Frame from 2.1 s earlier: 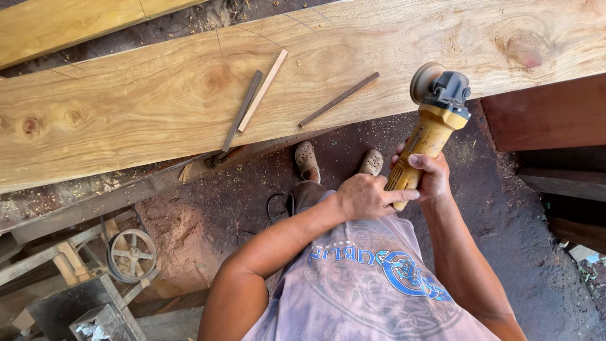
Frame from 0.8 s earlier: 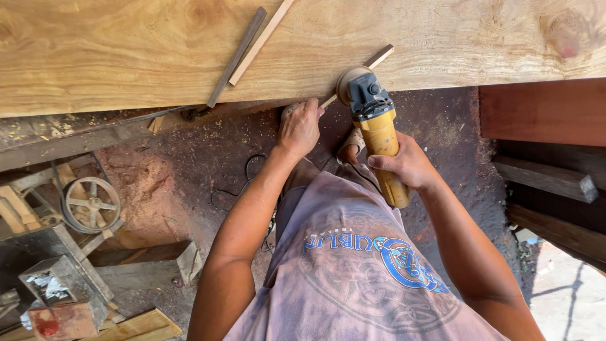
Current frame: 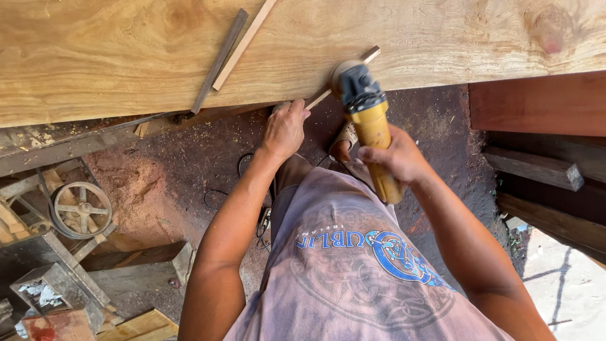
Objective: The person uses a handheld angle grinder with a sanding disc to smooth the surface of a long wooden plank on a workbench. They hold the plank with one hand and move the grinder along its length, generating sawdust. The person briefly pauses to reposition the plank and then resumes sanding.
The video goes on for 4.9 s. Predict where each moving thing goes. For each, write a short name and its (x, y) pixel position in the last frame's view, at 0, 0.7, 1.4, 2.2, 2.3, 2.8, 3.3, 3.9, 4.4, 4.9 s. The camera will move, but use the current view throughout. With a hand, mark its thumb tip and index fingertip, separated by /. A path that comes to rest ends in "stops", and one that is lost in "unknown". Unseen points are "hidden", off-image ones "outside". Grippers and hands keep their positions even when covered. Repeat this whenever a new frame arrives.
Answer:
yellow angle grinder: (369, 128) (392, 111) (367, 137) (377, 127) (397, 114) (382, 123) (388, 126) (401, 104) (400, 107) (396, 113)
right hand: (361, 156)/(366, 137) (380, 133)/(382, 124) (362, 166)/(358, 145) (367, 151)/(368, 133) (384, 134)/(386, 122) (373, 143)/(374, 126) (381, 155)/(381, 135) (383, 127)/(388, 115) (386, 129)/(387, 116) (384, 133)/(384, 119)

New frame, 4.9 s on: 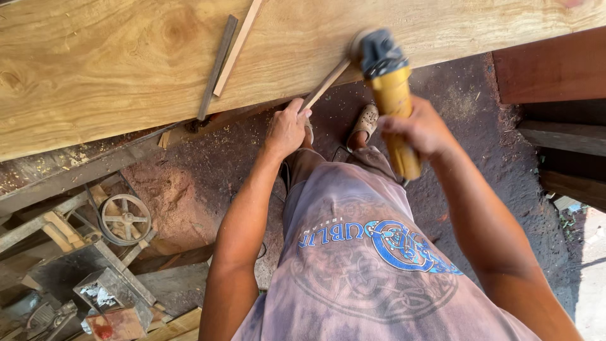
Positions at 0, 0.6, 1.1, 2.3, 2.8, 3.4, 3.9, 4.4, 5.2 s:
yellow angle grinder: (392, 99) (400, 95) (382, 104) (386, 119) (376, 119) (382, 109) (407, 102) (381, 104) (393, 109)
left hand: (308, 109)/(304, 108) (308, 111)/(303, 107) (306, 111)/(301, 102) (303, 108)/(300, 93) (302, 110)/(301, 96) (305, 110)/(305, 100) (305, 104)/(302, 101) (304, 106)/(304, 98) (304, 100)/(307, 106)
right hand: (381, 122)/(382, 108) (389, 120)/(390, 107) (370, 128)/(373, 115) (378, 142)/(375, 123) (369, 142)/(367, 124) (374, 132)/(374, 116) (395, 122)/(400, 107) (372, 126)/(376, 111) (385, 136)/(386, 119)

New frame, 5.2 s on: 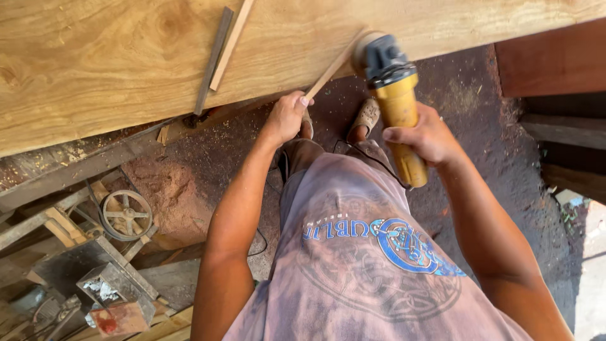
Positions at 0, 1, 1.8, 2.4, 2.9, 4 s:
yellow angle grinder: (396, 106) (370, 119) (370, 107) (383, 102) (391, 104) (380, 101)
right hand: (387, 135)/(388, 116) (366, 150)/(361, 127) (365, 135)/(363, 114) (375, 128)/(373, 112) (378, 130)/(375, 117) (374, 128)/(374, 110)

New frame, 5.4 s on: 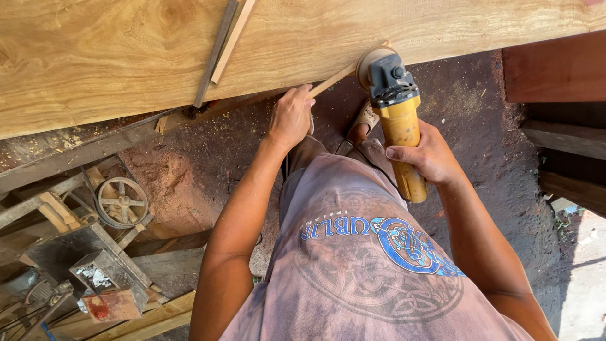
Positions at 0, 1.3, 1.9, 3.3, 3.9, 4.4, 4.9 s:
yellow angle grinder: (398, 123) (383, 109) (370, 115) (378, 100) (404, 110) (483, 129) (416, 118)
thin brown wooden strip: (346, 72) (341, 64) (337, 65) (331, 69) (325, 46) (343, 53) (317, 60)
left hand: (310, 100)/(308, 89) (312, 100)/(307, 97) (312, 100)/(308, 90) (311, 99)/(316, 106) (311, 95)/(313, 105) outside (295, 100)/(294, 103)
right hand: (389, 154)/(389, 128) (373, 136)/(371, 124) (366, 147)/(363, 125) (371, 125)/(373, 106) (396, 140)/(394, 118) (464, 157)/(459, 138) (406, 149)/(403, 131)

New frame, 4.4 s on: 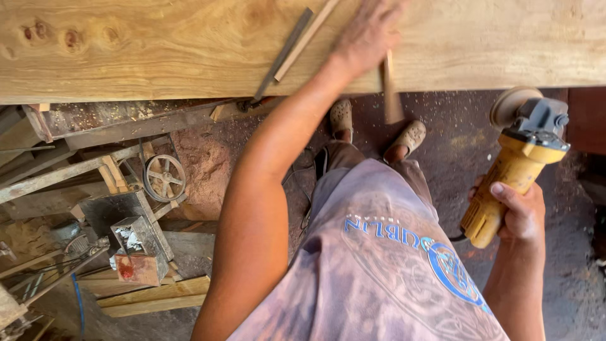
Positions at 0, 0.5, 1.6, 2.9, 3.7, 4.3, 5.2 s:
yellow angle grinder: (517, 166) (451, 144) (395, 132) (431, 138) (421, 125) (461, 119) (565, 134)
thin brown wooden strip: (389, 76) (362, 79) (360, 86) (361, 86) (369, 88) (364, 76) (298, 41)
left hand: (390, 22)/(404, 8) (337, 112)/(335, 114) (337, 116)/(337, 107) (342, 109)/(339, 107) (344, 112)/(344, 112) (343, 102)/(342, 100) (369, 105)/(376, 96)
right hand: (494, 189)/(491, 171) (437, 171)/(436, 155) (384, 155)/(386, 138) (418, 165)/(419, 149) (402, 150)/(409, 134) (448, 135)/(449, 123) (551, 152)/(530, 136)

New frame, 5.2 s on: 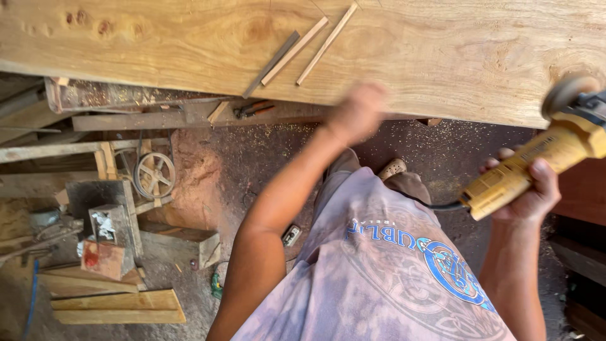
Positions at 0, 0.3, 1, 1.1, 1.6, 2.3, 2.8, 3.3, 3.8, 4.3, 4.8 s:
yellow angle grinder: (547, 152) (588, 208) (578, 263) (575, 264) (569, 261) (565, 251) (553, 257) (549, 261) (554, 258) (559, 261) (577, 254)
thin brown wooden strip: (327, 44) (352, 38) outside outside outside outside outside outside outside outside (380, 5)
left hand: (380, 109)/(388, 102) (332, 79)/(331, 74) (433, 16)/(428, 10) outside outside outside outside outside (426, 2)/outside (453, 40)/(442, 49) (358, 44)/(364, 23)
right hand: (535, 166)/(517, 153) (603, 219)/(574, 204) (595, 272)/(571, 251) (587, 274)/(559, 255) (578, 269)/(565, 247) (577, 255)/(558, 237) (566, 262)/(545, 245) (560, 266)/(544, 246) (567, 261)/(548, 242) (572, 263)/(553, 245) (590, 258)/(565, 239)

